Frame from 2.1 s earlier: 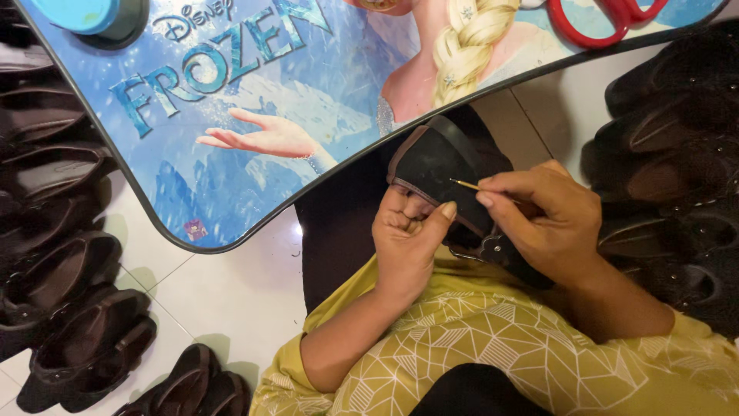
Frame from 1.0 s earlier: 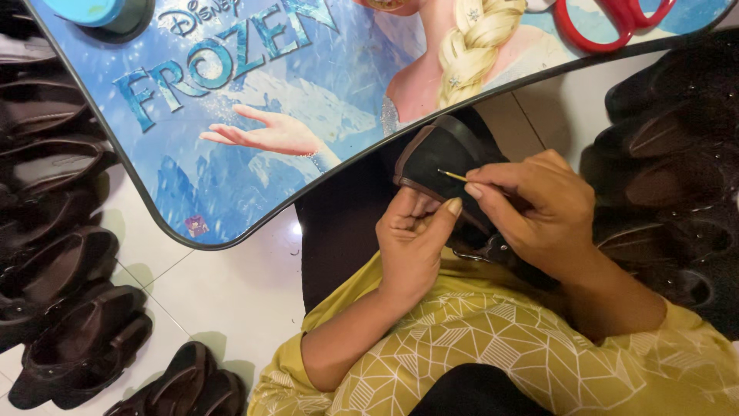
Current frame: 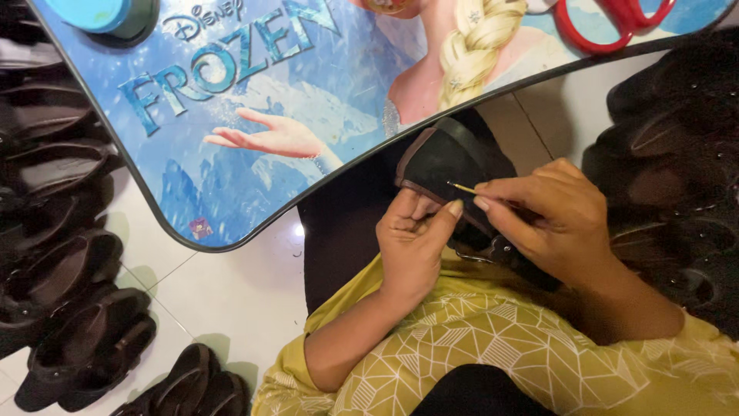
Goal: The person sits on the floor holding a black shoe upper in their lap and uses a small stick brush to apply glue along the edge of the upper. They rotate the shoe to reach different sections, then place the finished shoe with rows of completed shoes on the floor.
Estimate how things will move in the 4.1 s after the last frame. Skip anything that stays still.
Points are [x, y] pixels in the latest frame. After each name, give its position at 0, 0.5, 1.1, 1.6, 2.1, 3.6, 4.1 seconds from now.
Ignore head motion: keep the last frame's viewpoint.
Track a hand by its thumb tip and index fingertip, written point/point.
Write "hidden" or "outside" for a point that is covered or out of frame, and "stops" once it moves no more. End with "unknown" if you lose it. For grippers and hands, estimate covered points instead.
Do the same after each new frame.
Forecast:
black shoe with brown trim and flower: [476, 202] [474, 206] [472, 207] [470, 203] [470, 203] [465, 217] [468, 216]
thin wooden stick: [479, 193] [479, 199] [490, 189] [474, 197] [474, 198] [494, 49] [494, 49]
left hand: [456, 208]/[451, 182] [455, 211]/[449, 182] [422, 193]/[437, 181] [430, 188]/[442, 173] [430, 190]/[442, 173] [414, 198]/[414, 175] [430, 190]/[427, 169]
right hand: [483, 204]/[487, 192] [485, 205]/[489, 193] [496, 194]/[502, 179] [483, 206]/[488, 194] [482, 208]/[488, 196] outside outside

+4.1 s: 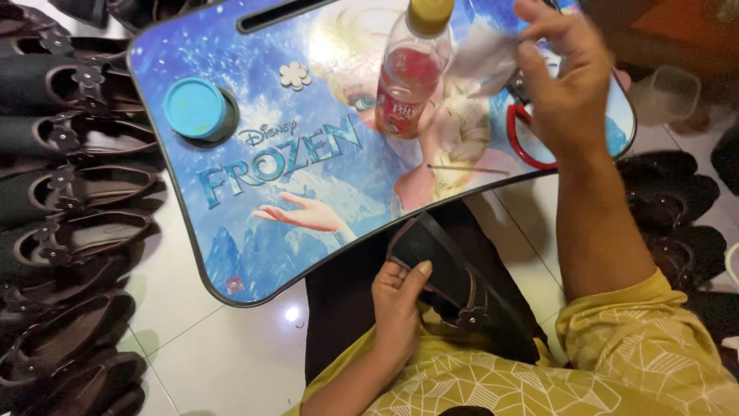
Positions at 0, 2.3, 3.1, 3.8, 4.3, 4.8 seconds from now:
black shoe with brown trim and flower: [460, 287] [466, 276] [463, 266] stops
white cloth rag: [485, 60] hidden [469, 225] [468, 227] [467, 235] [471, 229]
left hand: [427, 264]/[425, 247] [473, 279]/[453, 248] [468, 273]/[455, 258] stops

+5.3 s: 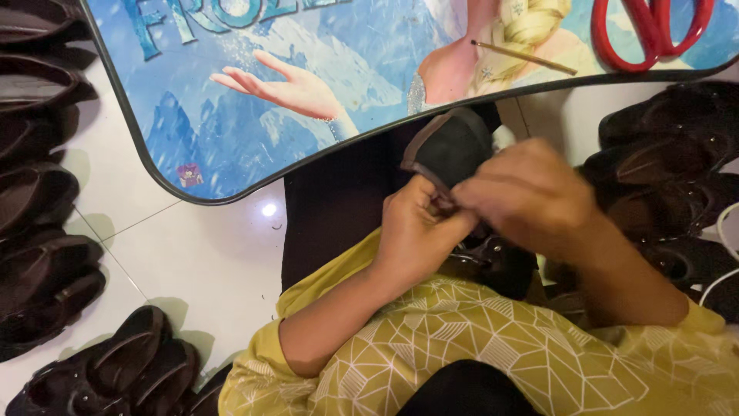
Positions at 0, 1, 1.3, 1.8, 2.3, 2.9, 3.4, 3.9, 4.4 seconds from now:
black shoe with brown trim and flower: [469, 196] [477, 207] [474, 208] [470, 210] [468, 205] [468, 204] [469, 206] [468, 206] [473, 211]
white cloth rag: [501, 140] [490, 144] [486, 172] [489, 184] [485, 182] [503, 164] [497, 148] [491, 139] [572, 72]
left hand: [477, 204]/[468, 189] [440, 178]/[460, 189] [441, 177]/[457, 188] [445, 180]/[452, 194] [440, 177]/[452, 188] [442, 174]/[438, 202] [444, 171]/[441, 196] [435, 173]/[430, 195] [429, 176]/[437, 198]
right hand: [471, 189]/[469, 183] [467, 152]/[471, 146] [469, 157]/[472, 150] [468, 171]/[473, 170] [471, 183]/[477, 172] [476, 193]/[478, 190] [478, 199]/[469, 191] [464, 179]/[461, 167] [613, 47]/[619, 4]

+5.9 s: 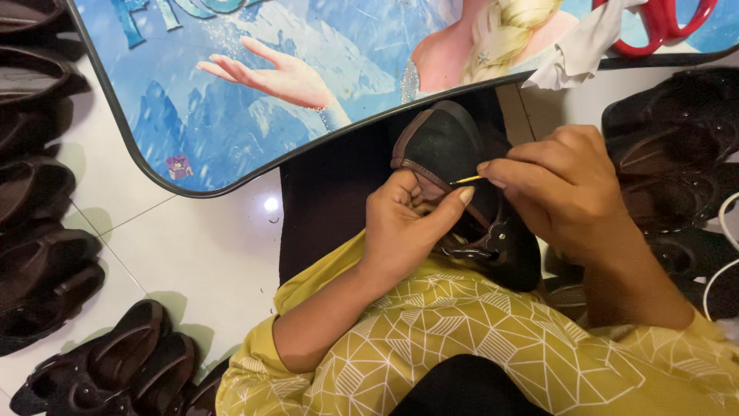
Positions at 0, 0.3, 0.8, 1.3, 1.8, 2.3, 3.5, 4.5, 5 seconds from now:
thin wooden stick: [480, 177] [477, 180] [473, 182] [469, 178] [467, 175] [472, 163] [459, 162] [448, 153] [444, 165]
left hand: [464, 193]/[457, 177] [462, 194]/[455, 181] [458, 192]/[451, 181] [456, 193]/[449, 181] [455, 192]/[447, 177] [453, 192]/[446, 177] [395, 158]/[429, 161] [418, 172]/[440, 180] [417, 170]/[440, 179]
right hand: [504, 180]/[493, 169] [499, 186]/[487, 174] [490, 189]/[487, 176] [484, 183]/[484, 171] [485, 179]/[475, 171] [485, 164]/[480, 165] [479, 168]/[469, 157] [479, 164]/[460, 151] [474, 168]/[458, 156]

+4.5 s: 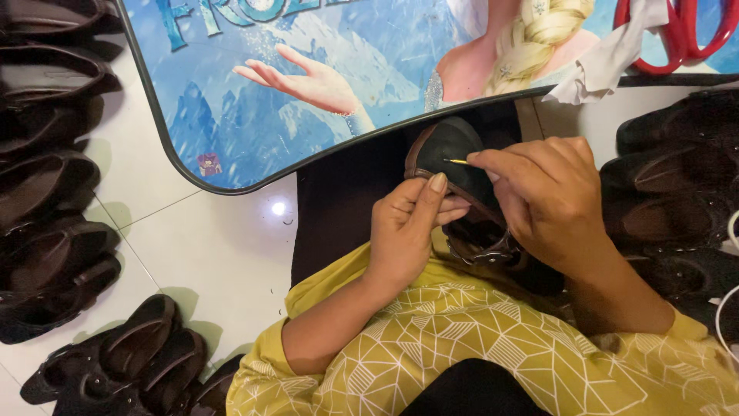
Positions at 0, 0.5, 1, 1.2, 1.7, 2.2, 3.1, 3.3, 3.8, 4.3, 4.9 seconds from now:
thin wooden stick: [469, 163] [464, 175] [467, 166] [467, 162] [468, 159] [467, 162] [477, 172] [482, 180] [471, 177] stops
right hand: [498, 176]/[480, 161] [493, 179]/[478, 166] [494, 173]/[480, 159] [493, 173]/[479, 159] [488, 170]/[478, 162] [485, 170]/[478, 161] [503, 173]/[489, 171] stops

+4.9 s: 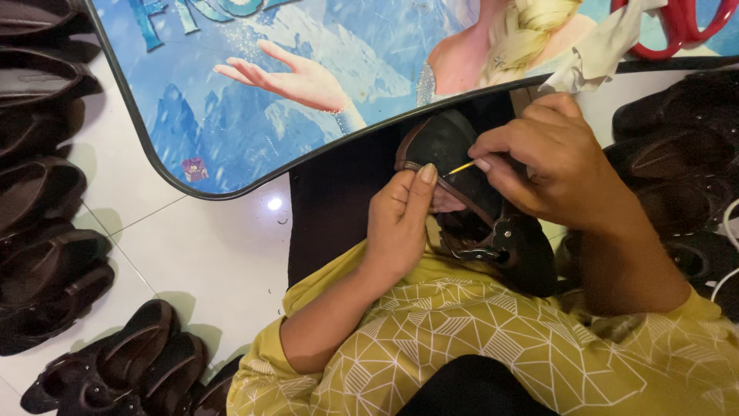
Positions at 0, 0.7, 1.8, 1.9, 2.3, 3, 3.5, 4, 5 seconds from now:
black shoe with brown trim and flower: [477, 203] [476, 204] [475, 203] [475, 204] [475, 205] [474, 204] [473, 204] [473, 203] [481, 238]
thin wooden stick: [471, 164] [481, 160] [473, 172] [467, 169] [468, 170] [474, 169] [471, 172] [470, 163] [553, 287]
left hand: [429, 172]/[451, 186] [429, 172]/[450, 185] [429, 172]/[449, 187] [428, 172]/[448, 187] [428, 172]/[447, 189] [428, 171]/[449, 187] [425, 171]/[447, 188] [423, 171]/[444, 188] [442, 224]/[439, 252]
right hand: [483, 166]/[484, 158] [493, 161]/[496, 150] [489, 174]/[485, 163] [485, 172]/[479, 161] [486, 172]/[486, 161] [483, 167]/[488, 165] [492, 171]/[486, 167] [487, 167]/[479, 158] [456, 205]/[484, 163]

